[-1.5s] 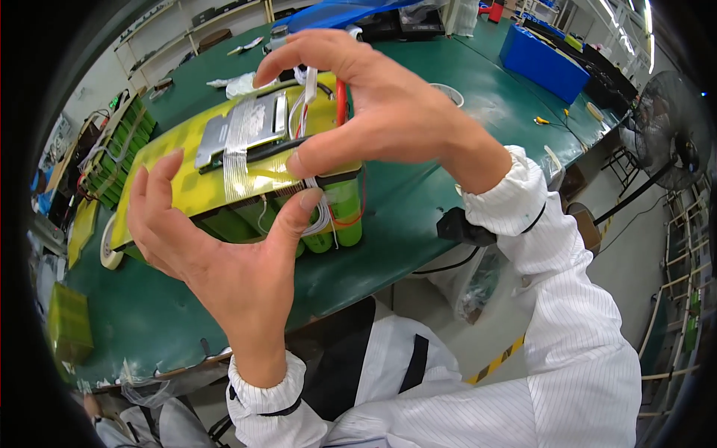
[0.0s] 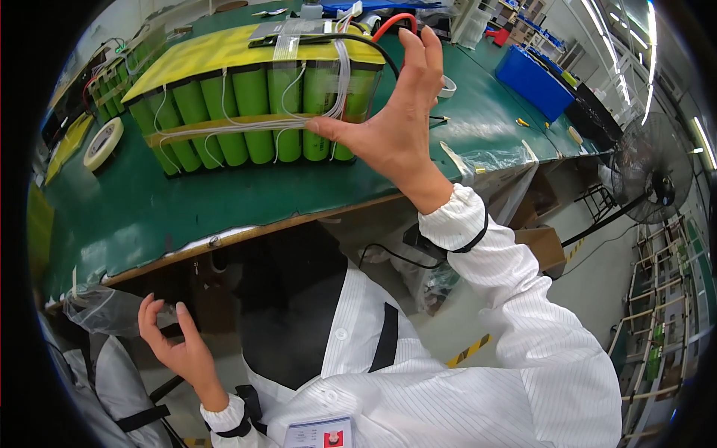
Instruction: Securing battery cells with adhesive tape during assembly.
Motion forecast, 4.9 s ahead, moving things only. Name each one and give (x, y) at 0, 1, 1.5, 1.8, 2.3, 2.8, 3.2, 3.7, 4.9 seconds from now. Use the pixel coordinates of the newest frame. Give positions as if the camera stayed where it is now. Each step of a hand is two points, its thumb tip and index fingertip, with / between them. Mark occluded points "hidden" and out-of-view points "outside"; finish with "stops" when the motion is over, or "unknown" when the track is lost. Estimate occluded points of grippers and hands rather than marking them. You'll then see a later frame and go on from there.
left hand: (174, 307)/(158, 302) (275, 281)/(269, 265) (267, 236)/(262, 229) (280, 295)/(273, 284) (156, 292)/(156, 281) (83, 234)/(88, 219) (69, 208)/(72, 209) (64, 261)/(62, 238) (257, 380)/(245, 370)
right hand: (320, 125)/(405, 31) (389, 167)/(403, 164) (332, 264)/(336, 247) (338, 274)/(335, 271) (327, 305)/(326, 300) (321, 313)/(321, 305) (312, 313)/(311, 309) (335, 307)/(336, 306) (334, 297)/(337, 298)

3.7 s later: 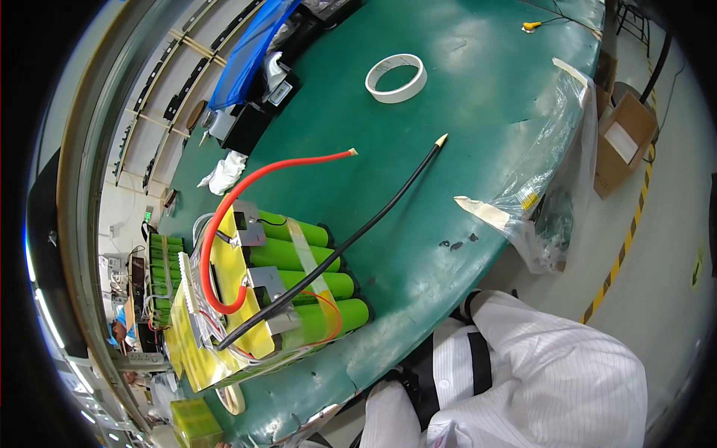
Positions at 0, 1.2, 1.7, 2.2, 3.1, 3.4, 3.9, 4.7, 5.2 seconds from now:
cream filament tape roll: (201, 363) (201, 363) (201, 363) (201, 363) (204, 334) (197, 338) (195, 339) outside outside
left hand: (237, 427)/(226, 417) (424, 413)/(412, 408) (434, 358)/(426, 352) (395, 375)/(393, 360) (224, 348)/(217, 343) (214, 345)/(209, 344) (207, 347)/(201, 347) outside outside
right hand: (471, 304)/(472, 300) (465, 295)/(468, 293) (493, 283)/(497, 283) (504, 260)/(509, 262) (529, 319)/(532, 300) (440, 376)/(426, 356) (447, 394)/(435, 378) outside outside

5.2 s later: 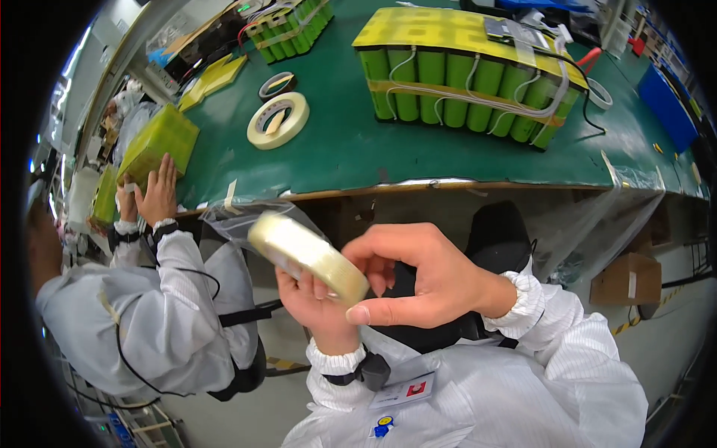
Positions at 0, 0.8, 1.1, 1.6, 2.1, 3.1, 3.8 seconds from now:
cream filament tape roll: (308, 259) (365, 264) (385, 266) (400, 257) (414, 257) (398, 237) (422, 245)
left hand: (278, 256)/(291, 258) (257, 292)/(348, 279) (302, 280)/(373, 271) (373, 286)/(382, 271) (410, 288)/(403, 272) (427, 299)/(416, 246) (401, 290)/(418, 264)
right hand: (364, 314)/(345, 267) (408, 271)/(400, 208) (418, 263)/(403, 222) (420, 249)/(410, 217) (419, 244)/(403, 212) (407, 244)/(397, 220) (446, 212)/(433, 178)

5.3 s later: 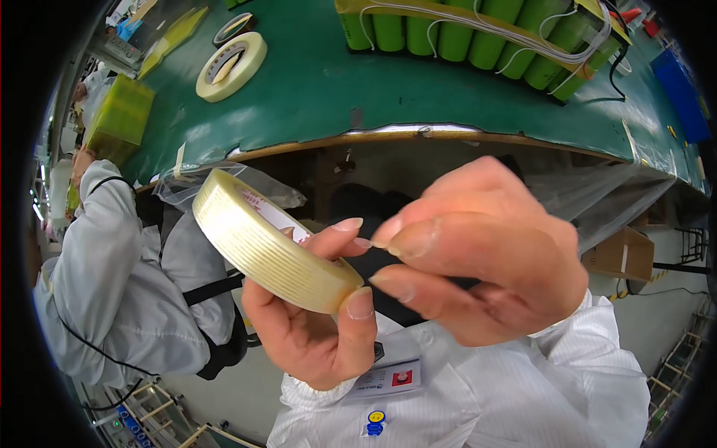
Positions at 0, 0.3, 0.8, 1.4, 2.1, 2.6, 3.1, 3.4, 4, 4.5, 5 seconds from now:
cream filament tape roll: (276, 242) (295, 236) (300, 233) (303, 236) (315, 234) (320, 232) (327, 231) (336, 231) (319, 230) (309, 242) (308, 239)
left hand: (362, 303)/(271, 245) (380, 288)/(281, 234) (379, 281)/(295, 232) (386, 282)/(303, 237) (389, 276)/(323, 234) (388, 277)/(343, 233) (393, 276)/(351, 229) (393, 279)/(355, 228) (374, 272)/(320, 217) (325, 273)/(314, 220) (360, 296)/(298, 230)
right hand: (383, 277)/(398, 226) (390, 270)/(424, 201) (400, 247)/(438, 176) (396, 294)/(383, 271) (401, 260)/(398, 244) (415, 250)/(411, 234) (434, 250)/(424, 233) (438, 262)/(430, 240) (404, 254)/(390, 209) (444, 226)/(456, 226) (375, 276)/(365, 239)

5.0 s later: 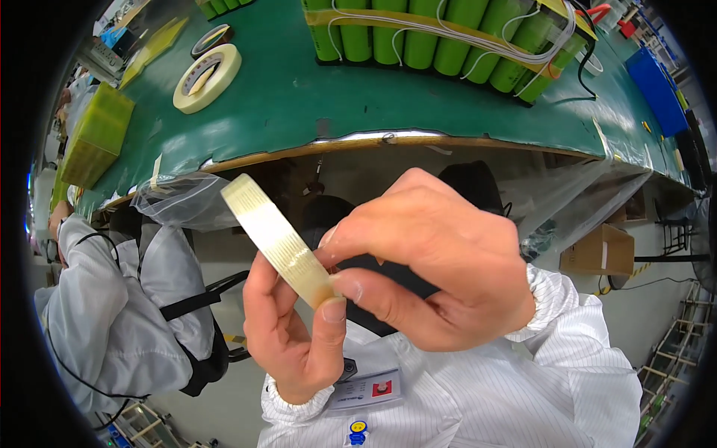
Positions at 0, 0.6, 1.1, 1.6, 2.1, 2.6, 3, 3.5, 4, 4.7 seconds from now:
cream filament tape roll: (279, 243) (273, 241) (267, 240) (286, 235) (310, 238) (294, 234) (277, 231) (241, 226) (258, 230) (256, 230)
left hand: (332, 299)/(271, 237) (346, 296)/(273, 241) (348, 289)/(273, 237) (355, 287)/(303, 234) (363, 293)/(319, 230) (359, 287)/(309, 221) (354, 280)/(295, 225) (302, 260)/(252, 210) (334, 274)/(272, 218) (326, 267)/(270, 211)
right hand: (343, 277)/(330, 239) (345, 283)/(343, 256) (362, 257)/(348, 243) (389, 253)/(377, 241) (392, 259)/(387, 244) (367, 267)/(356, 235) (358, 266)/(353, 243) (362, 299)/(360, 282) (331, 263)/(322, 235) (331, 268)/(308, 219)

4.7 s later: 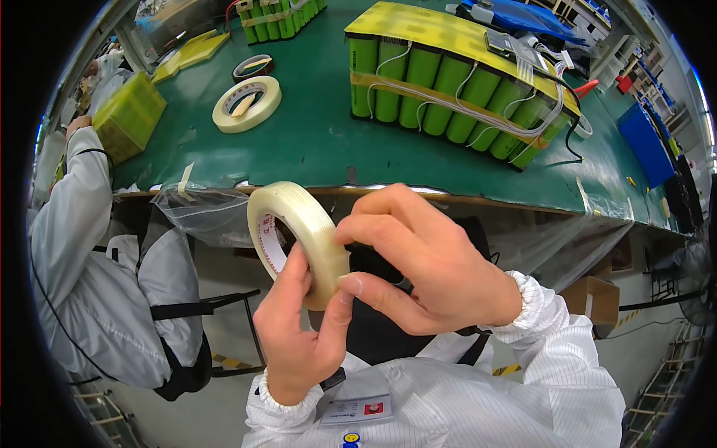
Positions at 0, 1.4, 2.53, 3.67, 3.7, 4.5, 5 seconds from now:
cream filament tape roll: (298, 244) (322, 266) (371, 306) (501, 307) (514, 305) (599, 282) (576, 271)
left hand: (346, 286)/(307, 232) (315, 261)/(320, 247) (354, 316)/(333, 251) (438, 320)/(411, 255) (429, 306)/(408, 247) (572, 227)/(560, 249) (511, 245)/(507, 242)
right hand: (358, 283)/(352, 240) (328, 172)/(334, 168) (386, 245)/(383, 232) (497, 326)/(504, 303) (511, 325)/(520, 305) (591, 301)/(605, 301) (570, 312)/(580, 287)

